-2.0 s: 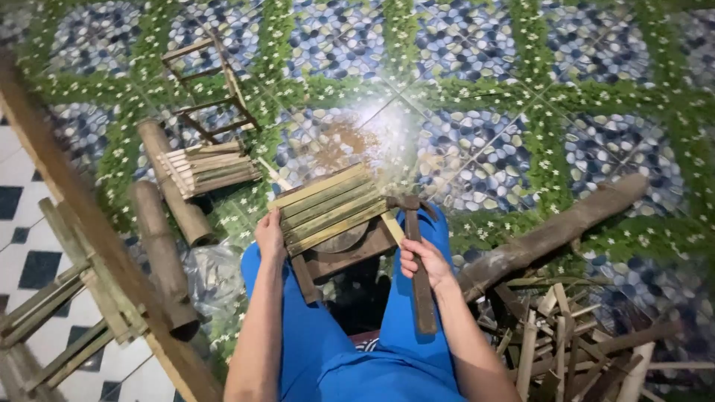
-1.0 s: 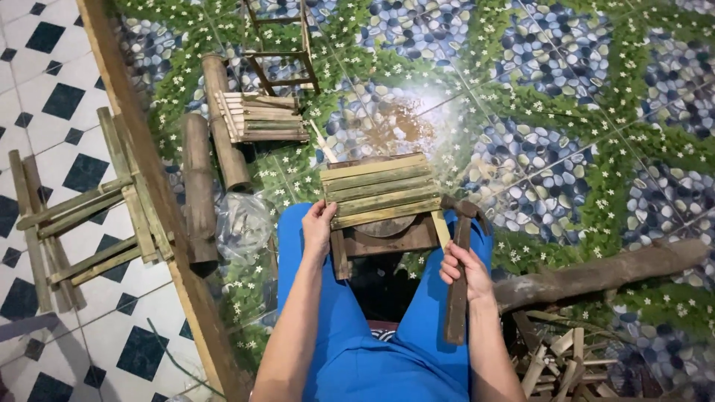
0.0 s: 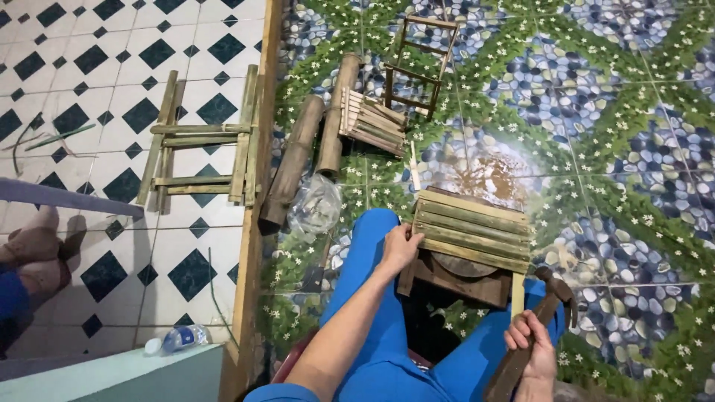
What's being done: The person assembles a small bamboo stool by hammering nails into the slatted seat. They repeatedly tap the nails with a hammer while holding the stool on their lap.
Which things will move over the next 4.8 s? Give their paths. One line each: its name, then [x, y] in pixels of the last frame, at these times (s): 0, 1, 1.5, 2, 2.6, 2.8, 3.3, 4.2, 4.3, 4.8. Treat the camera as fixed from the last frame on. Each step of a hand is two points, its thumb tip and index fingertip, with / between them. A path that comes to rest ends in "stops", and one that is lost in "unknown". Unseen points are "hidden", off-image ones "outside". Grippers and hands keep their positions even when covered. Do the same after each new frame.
claw hammer with wooden handle: [530, 333] [525, 329] [525, 329] [453, 286] [440, 277] [440, 274] [443, 270] [445, 262] stops
left hand: [421, 233]/[414, 241] [420, 232]/[418, 237] [420, 230]/[417, 235] [424, 249]/[419, 232] [423, 249]/[419, 228] [423, 250]/[418, 227] [423, 245]/[418, 225] [427, 239]/[421, 224] stops
right hand: [532, 315]/[525, 313] [530, 313]/[523, 315] [529, 312]/[522, 316] [438, 286]/[444, 278] [426, 282]/[441, 273] [432, 279]/[446, 271] [435, 275]/[447, 266] [434, 268]/[444, 260] stops

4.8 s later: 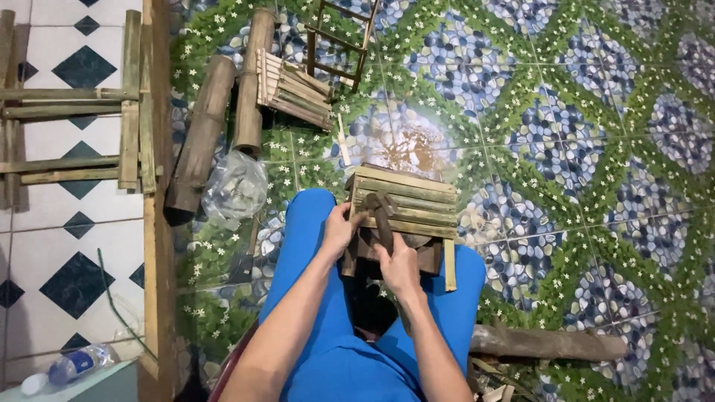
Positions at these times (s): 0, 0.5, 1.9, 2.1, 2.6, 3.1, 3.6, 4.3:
claw hammer with wooden handle: [387, 238] [380, 227] [381, 207] [382, 208] [414, 263] [443, 282] [449, 286] [454, 296]
left hand: [366, 214]/[359, 207] [369, 210]/[361, 196] [369, 198]/[357, 184] [370, 197]/[360, 182] [360, 167]/[363, 169] [361, 167]/[351, 183] [357, 176]/[355, 176] [365, 175]/[357, 177]
right hand: [376, 246]/[385, 236] [372, 235]/[381, 234] [374, 213]/[381, 208] [375, 217]/[381, 212] [403, 262]/[406, 275] [433, 276]/[435, 284] [438, 280]/[440, 290] [448, 280]/[450, 275]

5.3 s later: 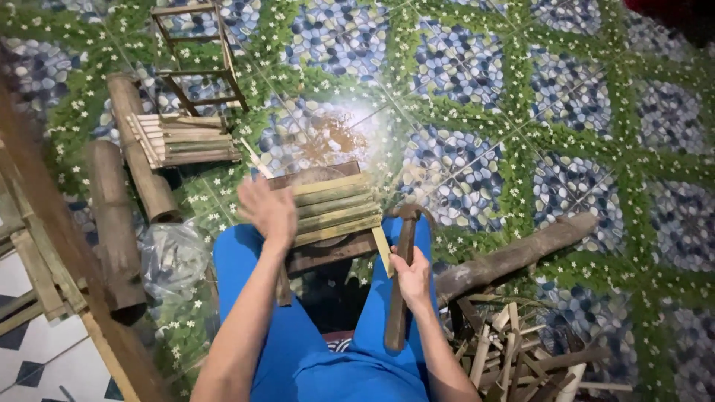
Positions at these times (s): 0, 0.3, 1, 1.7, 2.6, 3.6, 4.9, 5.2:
claw hammer with wooden handle: [402, 268] [399, 257] [396, 252] [391, 247] [383, 233] [381, 222] [393, 275] [390, 274]
left hand: [288, 190]/[257, 174] [349, 206]/[330, 180] [349, 203]/[328, 178] [349, 203]/[327, 177] [347, 203]/[327, 177] [347, 202]/[327, 178] [264, 198]/[248, 189] [258, 195]/[267, 210]
right hand: [391, 257]/[393, 252] [390, 260]/[393, 257] [388, 254]/[392, 246] [383, 250]/[387, 239] [372, 241]/[379, 228] [371, 226]/[378, 212] [380, 264]/[378, 263] [379, 260]/[375, 258]

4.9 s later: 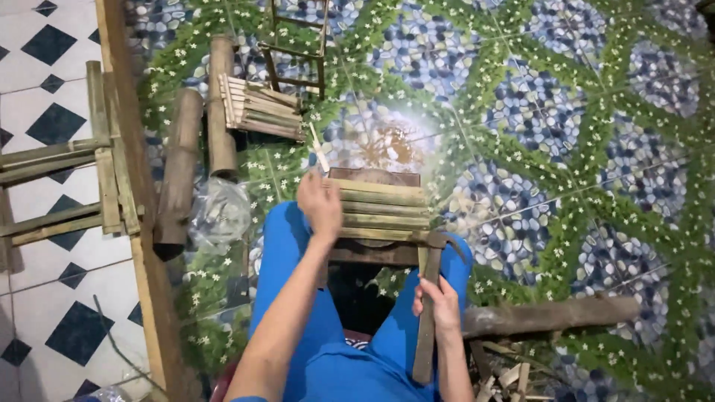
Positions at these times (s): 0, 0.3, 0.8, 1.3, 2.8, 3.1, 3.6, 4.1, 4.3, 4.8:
claw hammer with wooden handle: [429, 294] [426, 291] [429, 284] [429, 280] [429, 278] [423, 277] [360, 221] [355, 217] [351, 209] [349, 210]
left hand: [331, 183]/[319, 171] [324, 179]/[327, 195] [328, 178]/[332, 187] [328, 178]/[318, 192] [331, 177]/[318, 191] [335, 189]/[332, 182] [334, 201]/[323, 182] [338, 203]/[329, 183] stops
right hand: [420, 279]/[417, 277] [419, 275]/[415, 271] [423, 272]/[415, 270] [426, 271]/[418, 268] [426, 270]/[416, 267] [413, 272]/[412, 265] [350, 227]/[354, 212] [346, 223]/[352, 215] [342, 217]/[350, 201] [341, 217]/[349, 202]

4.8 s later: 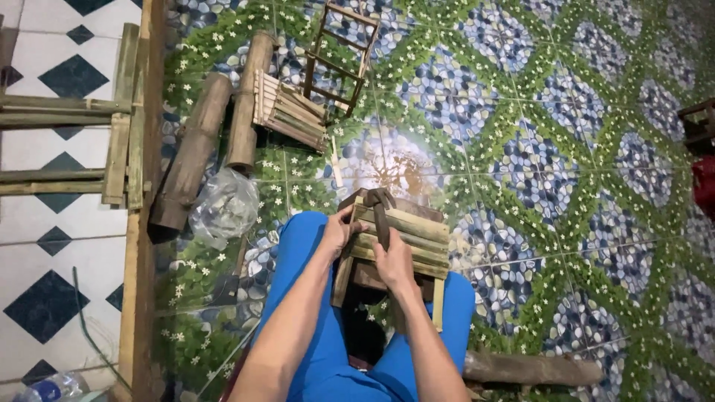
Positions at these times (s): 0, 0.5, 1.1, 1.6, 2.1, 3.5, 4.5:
claw hammer with wooden handle: [384, 238] [381, 244] [382, 261] [384, 266] [382, 269] [384, 280] [385, 285]
left hand: [372, 228]/[361, 206] [378, 226]/[367, 202] [362, 238]/[360, 218] [368, 236]/[362, 225] [363, 238]/[364, 227] [352, 231]/[355, 240] [348, 228]/[348, 233]
right hand: [376, 244]/[384, 230] [374, 251]/[380, 238] [374, 270]/[377, 259] [376, 276]/[382, 260] [375, 276]/[381, 258] [377, 290]/[382, 273] [376, 294]/[378, 282]

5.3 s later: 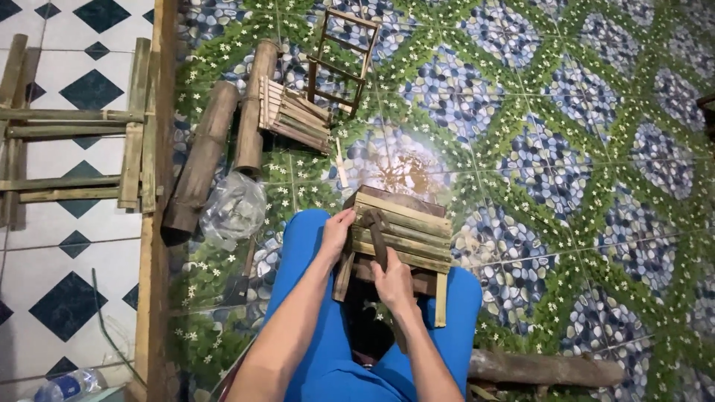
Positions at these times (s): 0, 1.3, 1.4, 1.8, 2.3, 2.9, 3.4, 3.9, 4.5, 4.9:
claw hammer with wooden handle: [382, 257] [380, 231] [380, 231] [386, 251] [386, 237] [382, 233] [386, 238] [381, 241] [379, 233] [379, 243]
left hand: [354, 213]/[353, 209] [359, 210]/[356, 204] [355, 205]/[353, 201] [363, 196]/[360, 195] [357, 195]/[358, 198] [358, 196]/[360, 202] [356, 200]/[358, 203] [357, 201]/[357, 203] [356, 197]/[358, 199] [359, 199]/[360, 205]
right hand: [374, 263]/[381, 249] [373, 237]/[384, 225] [373, 239]/[382, 228] [380, 257]/[387, 244] [380, 246]/[386, 238] [374, 240]/[379, 233] [379, 247]/[386, 239] [375, 249]/[381, 242] [371, 240]/[378, 234] [374, 249]/[381, 240]

